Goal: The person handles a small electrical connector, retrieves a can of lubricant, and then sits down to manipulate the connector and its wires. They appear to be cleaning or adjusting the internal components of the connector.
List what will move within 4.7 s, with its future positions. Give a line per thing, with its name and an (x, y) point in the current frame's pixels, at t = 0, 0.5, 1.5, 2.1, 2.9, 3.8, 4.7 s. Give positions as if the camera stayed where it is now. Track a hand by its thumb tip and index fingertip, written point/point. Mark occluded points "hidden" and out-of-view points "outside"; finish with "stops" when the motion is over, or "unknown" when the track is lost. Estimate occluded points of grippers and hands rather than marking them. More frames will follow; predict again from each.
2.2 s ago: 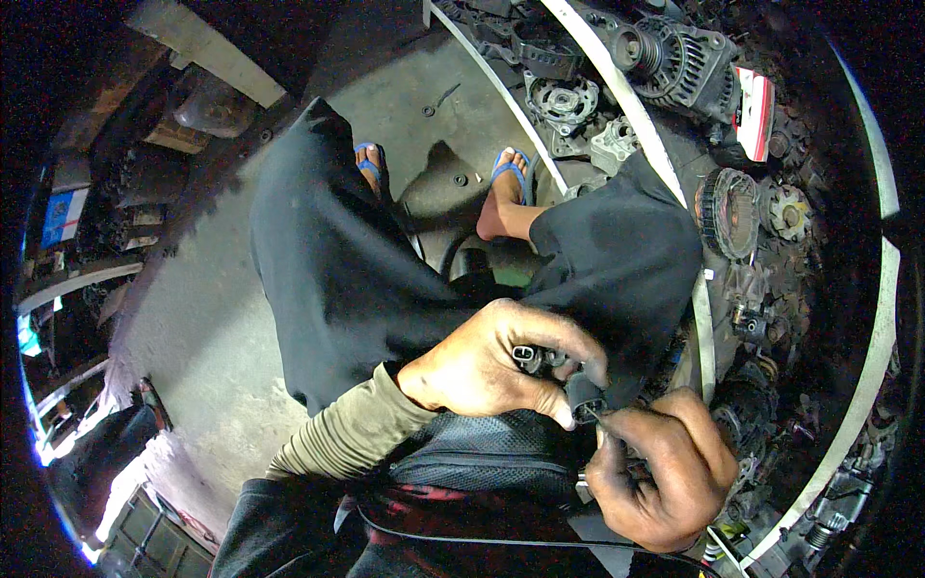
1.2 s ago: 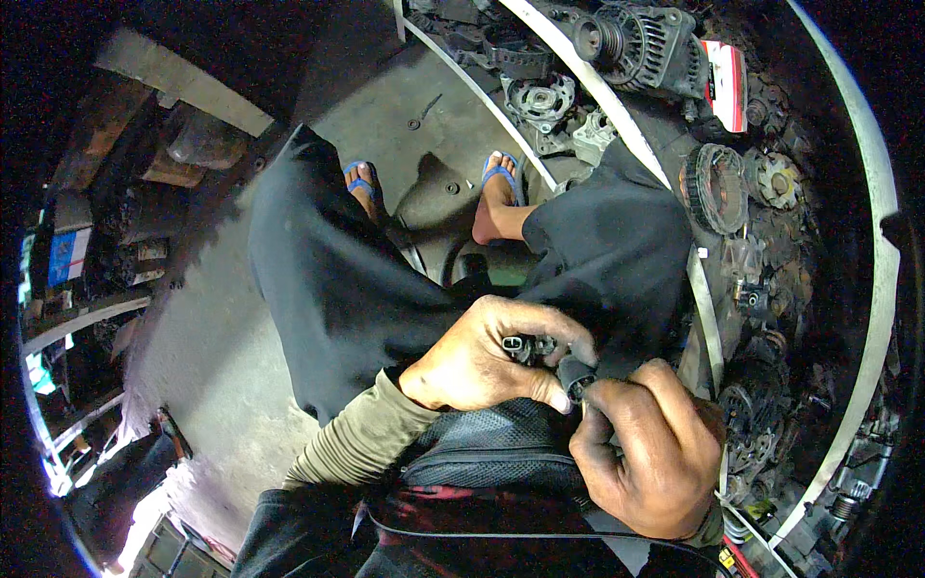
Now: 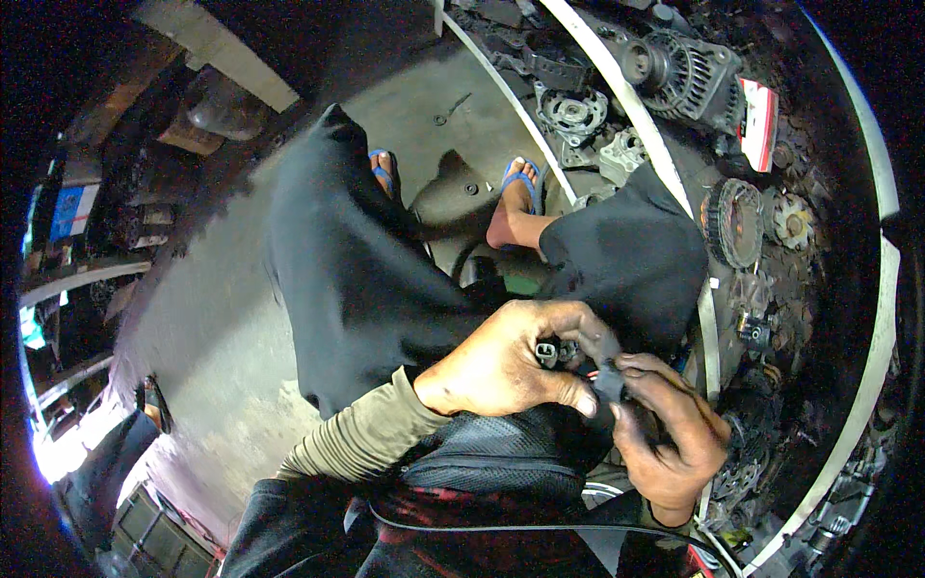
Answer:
black connector with wires: (607, 384) (638, 372) (613, 391) (607, 393) (603, 391) (599, 373) (605, 389)
small grey connector: (545, 351) (566, 352) (535, 366) (530, 362) (528, 370) (543, 374) (539, 367)
thin metal pick: hidden hidden (644, 396) hidden hidden (623, 380) (647, 418)
left hand: (594, 409)/(604, 360) (607, 378)/(608, 366) (584, 381)/(592, 363) (581, 377)/(589, 361) (582, 370)/(587, 362) (575, 364)/(591, 344) (587, 373)/(595, 361)
right hand: (623, 407)/(634, 369) (641, 391)/(660, 353) (646, 416)/(653, 394) (631, 421)/(644, 401) (625, 424)/(638, 397) (589, 401)/(616, 367) (642, 416)/(646, 400)

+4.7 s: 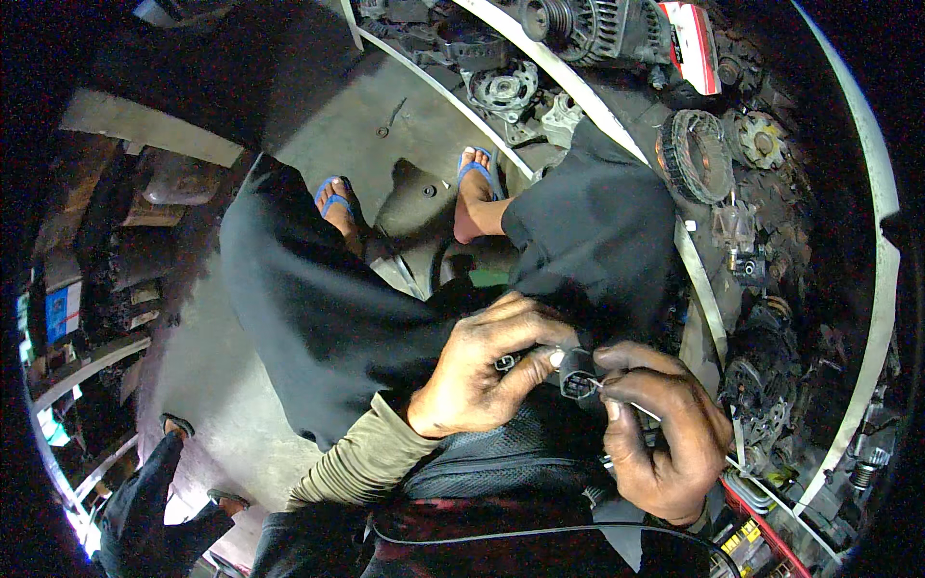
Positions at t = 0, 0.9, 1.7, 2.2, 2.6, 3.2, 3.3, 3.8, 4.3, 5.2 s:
black connector with wires: (577, 374) (572, 375) (578, 352) (587, 349) (578, 390) (568, 382) stops
small grey connector: (506, 363) (504, 364) (522, 360) (505, 342) (507, 360) (496, 356) (495, 355) (494, 353) (494, 355) (503, 358)
thin metal pick: (624, 400) (611, 400) (611, 372) (611, 357) (605, 406) (612, 421) (610, 422) (588, 397) (581, 397) hidden
left hand: (559, 359)/(565, 345) (555, 357)/(559, 344) (550, 354)/(563, 330) (562, 356)/(575, 328) (562, 421)/(579, 360) (555, 418)/(568, 357) (554, 417)/(567, 356) (554, 413)/(568, 352) (554, 414)/(569, 355) (556, 405)/(577, 358)
right hand: (620, 398)/(618, 381) (596, 406)/(601, 374) (581, 376)/(592, 356) (589, 378)/(604, 361) (609, 416)/(609, 399) (596, 418)/(606, 402) (594, 415)/(603, 402) (596, 413)/(596, 398) (589, 413)/(596, 396) (580, 415)/(587, 390)

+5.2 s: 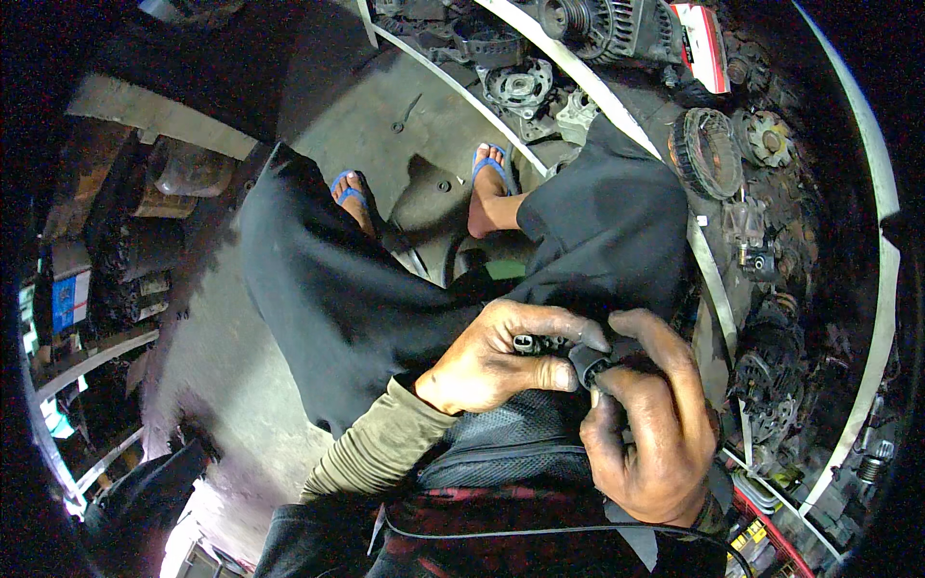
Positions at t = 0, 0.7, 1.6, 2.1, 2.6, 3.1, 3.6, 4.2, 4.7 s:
black connector with wires: (588, 366) (596, 352) (606, 340) (605, 339) (594, 361) (597, 358) (588, 388) stops
small grey connector: (525, 342) (521, 332) (543, 339) (541, 334) (525, 339) (534, 340) (523, 349) (522, 358) (525, 358)
thin metal pick: hidden hidden hidden hidden (645, 385) (617, 310) (610, 334) (625, 402) (627, 436)
left hand: (577, 388)/(596, 343) (582, 368)/(585, 329) (579, 342)/(585, 331) (584, 341)/(594, 327) (580, 354)/(588, 336) (568, 339)/(577, 331) (567, 387)/(590, 355) (564, 417)/(598, 380) (568, 416)/(600, 375)
right hand: (602, 396)/(610, 369) (617, 381)/(617, 341) (615, 366)/(627, 340) (622, 363)/(633, 337) (583, 392)/(617, 333) (565, 369)/(597, 321) (569, 412)/(588, 351) (638, 418)/(649, 399) (605, 424)/(621, 414)

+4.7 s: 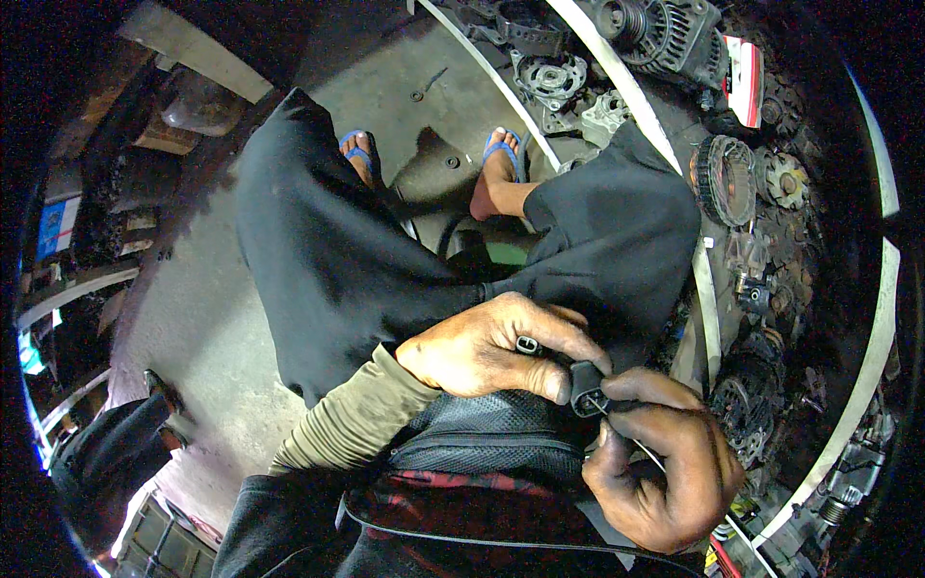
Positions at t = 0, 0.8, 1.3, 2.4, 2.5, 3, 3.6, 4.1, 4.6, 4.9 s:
black connector with wires: (587, 390) (577, 378) (582, 367) (586, 369) (584, 366) (588, 366) (593, 370) (606, 359) (599, 321) (599, 318)
small grey connector: (528, 344) (523, 340) (524, 339) (531, 339) (527, 337) (529, 338) (527, 333) (513, 304) (520, 314) (524, 320)
thin metal pick: (630, 436) hidden hidden (614, 410) (612, 408) (615, 408) (628, 375) (648, 357) (626, 318) (611, 293)
red wire with metal terminal: hidden hidden hidden hidden hidden hidden hidden (559, 292) (574, 316) (579, 322)
left hand: (566, 409)/(600, 372) (565, 400)/(595, 359) (573, 386)/(600, 352) (576, 385)/(602, 352) (576, 384)/(602, 351) (575, 383)/(602, 355) (572, 382)/(593, 355) (572, 310)/(571, 317) (574, 334)/(576, 308) (572, 341)/(570, 316)
right hand: (608, 422)/(629, 412) (599, 417)/(609, 410) (596, 401)/(606, 398) (595, 399)/(613, 389) (596, 396)/(613, 388) (601, 394)/(618, 388) (571, 395)/(606, 380) (616, 364)/(634, 349) (669, 335)/(660, 314) (592, 324)/(594, 304)

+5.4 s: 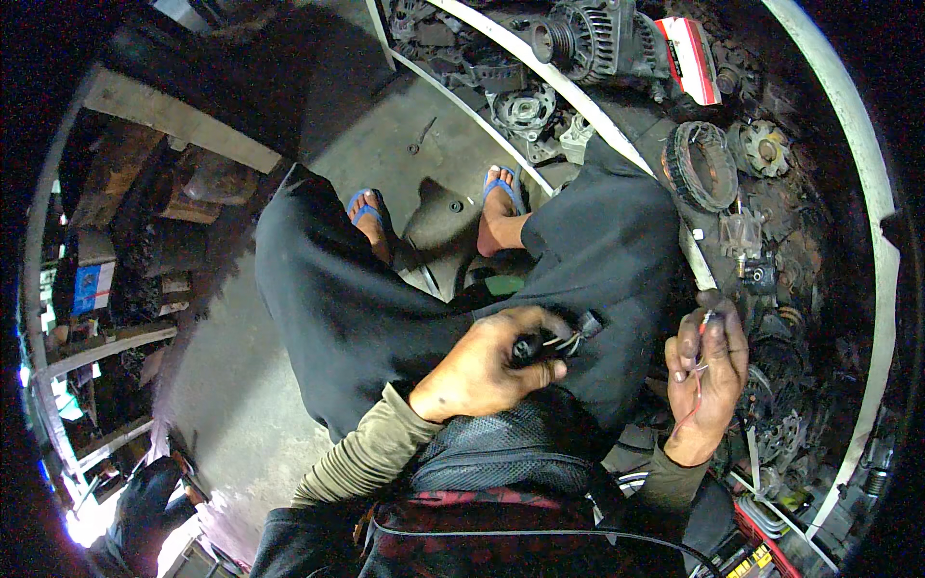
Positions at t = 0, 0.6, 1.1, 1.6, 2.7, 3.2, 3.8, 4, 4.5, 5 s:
small grey connector: (523, 348) (504, 344) (482, 340) (468, 361) (444, 380) (398, 371) (352, 363) (355, 360) (378, 355) (374, 350)
small grey connector: hidden hidden (515, 339) (560, 340) (490, 352) (438, 349) (406, 345) (411, 347) (438, 340) (425, 351)
thin metal pick: (604, 308) (622, 314) (548, 306) (568, 294) hidden hidden (513, 355) (513, 359) (513, 370) (513, 380)
red wire with metal terminal: (702, 332) (608, 398) hidden hidden (548, 323) (503, 335) (474, 358) (477, 351) (492, 350) (482, 373)
left hand: (556, 366)/(559, 336) (477, 320)/(529, 287) (480, 374)/(541, 275) (556, 398)/(530, 310) (496, 374)/(471, 332) (449, 363)/(421, 333) (410, 370)/(405, 321) (399, 367)/(415, 324) (431, 360)/(435, 320) (391, 353)/(435, 318)
right hand: (718, 319)/(702, 297) (612, 360)/(607, 338) (539, 362)/(532, 318) (546, 362)/(561, 313) (545, 334)/(558, 300) (505, 349)/(513, 325) (474, 373)/(484, 350) (475, 363)/(486, 344) (495, 360)/(504, 346) (490, 390)/(494, 362)

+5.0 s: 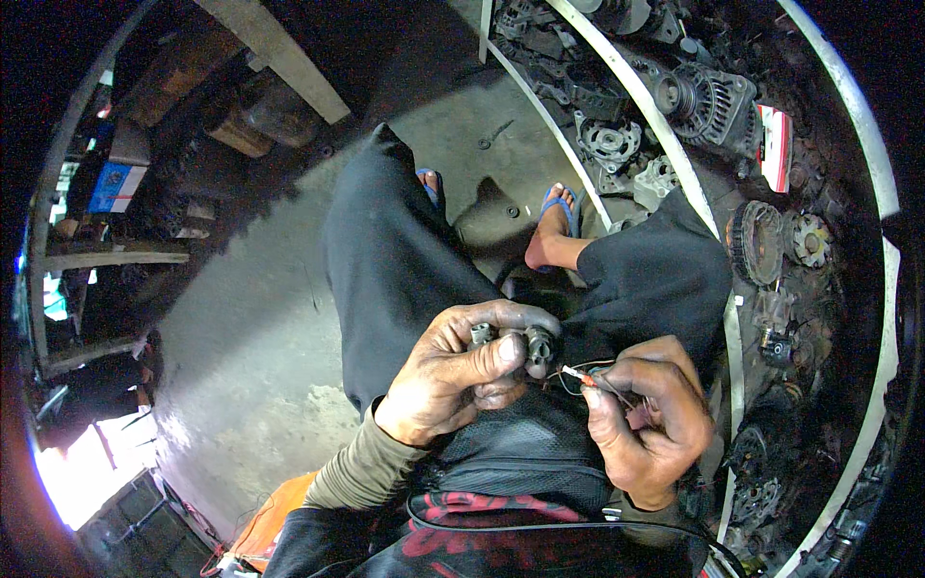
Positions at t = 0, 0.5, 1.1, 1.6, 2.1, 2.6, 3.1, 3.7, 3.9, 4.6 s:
small grey connector: (481, 335) (493, 340) (490, 348) (522, 379) (581, 404) (517, 365) (488, 349) (502, 355) (502, 354) (502, 341)
small grey connector: (538, 348) (547, 352) (552, 364) (583, 372) (613, 387) (575, 367) (546, 361) (554, 368) (555, 370) (549, 354)
thin metal pick: (614, 392) (617, 406) (608, 408) hidden hidden hidden (600, 417) (585, 425) (582, 421) (620, 415)
red wire with metal terminal: (587, 380) (583, 378) (580, 376) (615, 366) (615, 369) (614, 372) (568, 380) (573, 387) (574, 386) (590, 388)
left hand: (508, 343)/(548, 318) (522, 361)/(554, 330) (550, 391)/(554, 346) (592, 412)/(576, 357) (613, 416)/(583, 393) (582, 404)/(574, 358) (540, 382)/(550, 340) (545, 392)/(559, 352) (553, 396)/(561, 353) (534, 375)/(541, 329)
right hand: (587, 398)/(604, 372) (589, 398)/(601, 374) (596, 392)/(596, 369) (606, 382)/(626, 362) (636, 394)/(621, 347) (604, 386)/(618, 366) (576, 404)/(587, 379) (585, 407)/(591, 390) (585, 409)/(590, 391) (587, 414)/(608, 381)

